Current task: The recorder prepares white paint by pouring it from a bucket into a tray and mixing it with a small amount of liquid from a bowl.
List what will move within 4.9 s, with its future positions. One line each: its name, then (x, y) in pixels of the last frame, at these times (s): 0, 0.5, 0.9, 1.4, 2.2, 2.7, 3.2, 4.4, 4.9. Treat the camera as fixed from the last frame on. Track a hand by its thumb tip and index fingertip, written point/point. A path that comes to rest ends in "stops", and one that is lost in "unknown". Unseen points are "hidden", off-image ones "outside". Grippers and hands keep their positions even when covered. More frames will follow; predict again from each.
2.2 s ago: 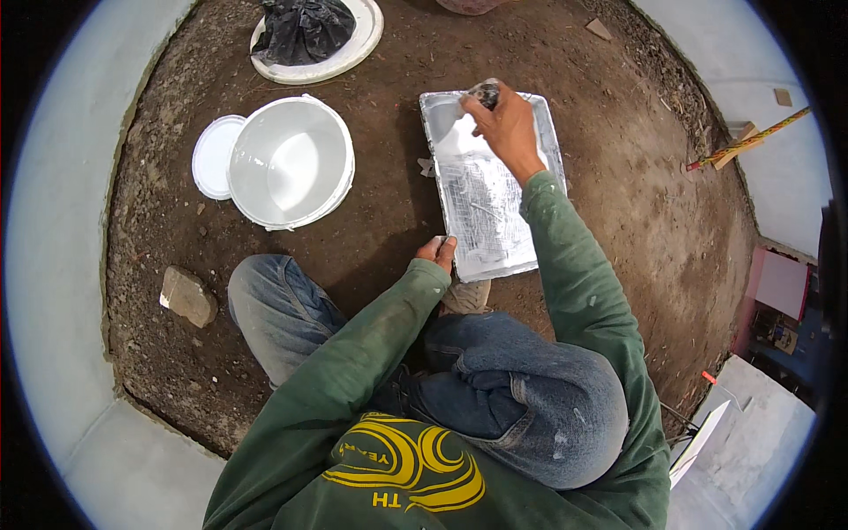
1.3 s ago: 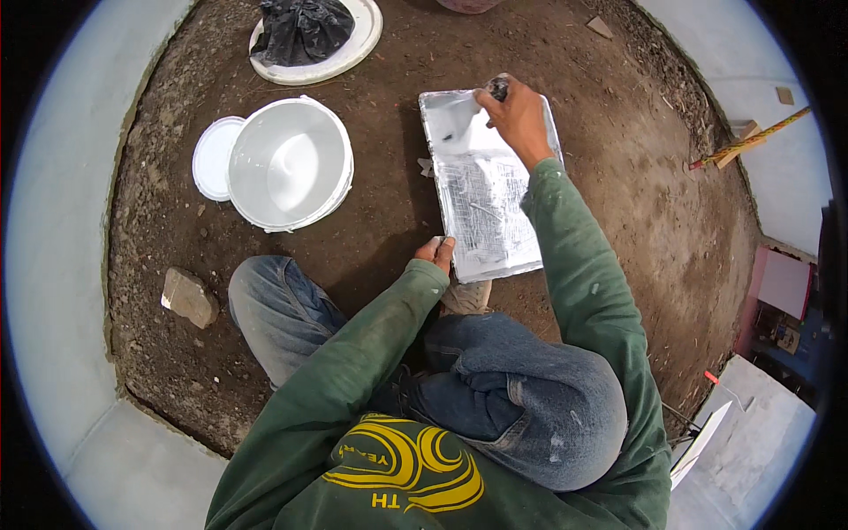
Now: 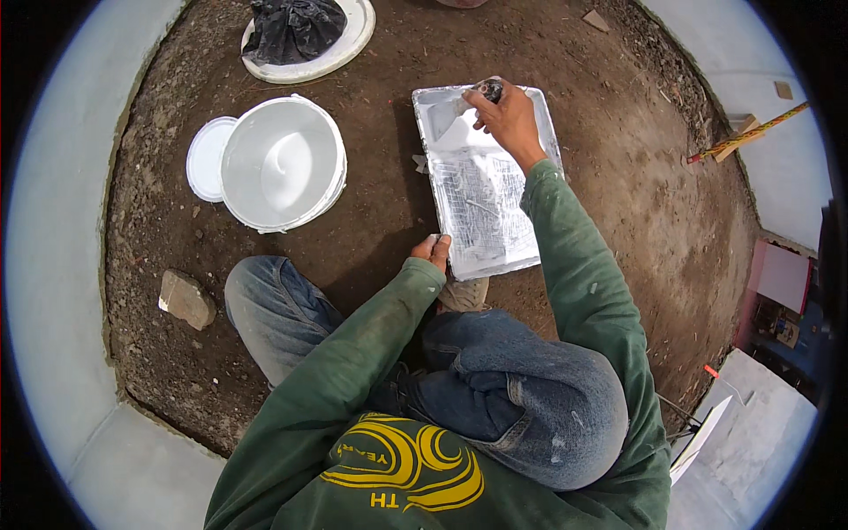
paint-covered putty knife: (477, 98) (460, 93) (464, 91) (470, 90) (515, 104) (538, 104) (548, 106) (519, 101) (473, 98)
right hand: (471, 94)/(483, 102) (452, 89)/(468, 100) (454, 87)/(470, 97) (460, 87)/(476, 98) (525, 93)/(532, 100) (547, 95)/(554, 102) (555, 98)/(564, 103) (523, 94)/(536, 97) (474, 89)/(492, 93)

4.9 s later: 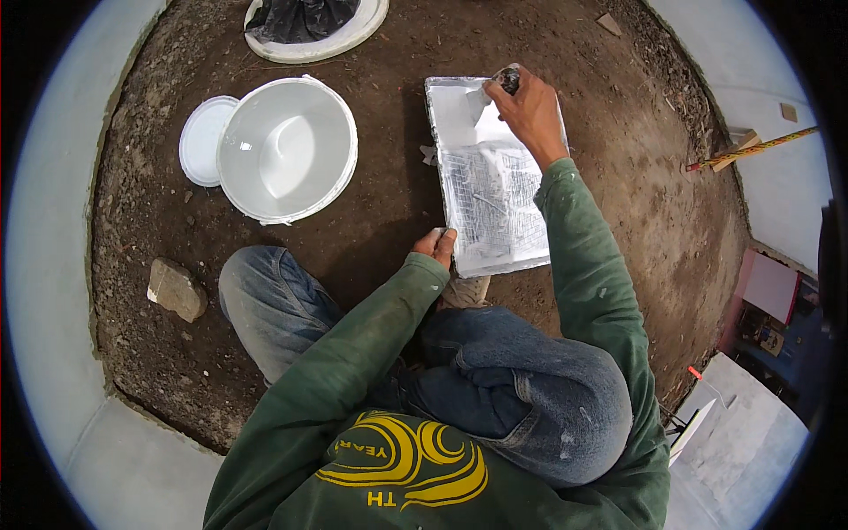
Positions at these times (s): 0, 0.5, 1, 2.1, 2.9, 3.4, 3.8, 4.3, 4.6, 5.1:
paint-covered putty knife: (489, 93) (472, 86) (488, 110) (503, 135) (550, 130) (584, 124) (615, 119) (635, 114) (640, 113) (572, 125)
left hand: (454, 231)/(452, 233) (456, 232)/(452, 238) (454, 230)/(449, 234) (439, 228)/(432, 230) (412, 224)/(415, 225) (406, 218)/(412, 222) stops
right hand: (491, 84)/(508, 90) (465, 85)/(483, 93) (501, 112)/(507, 115) (519, 159)/(529, 156) (577, 175)/(585, 169) (608, 175)/(624, 162) (640, 177)/(662, 167) (658, 177)/(683, 166) (661, 176)/(686, 167) (604, 164)/(612, 155)

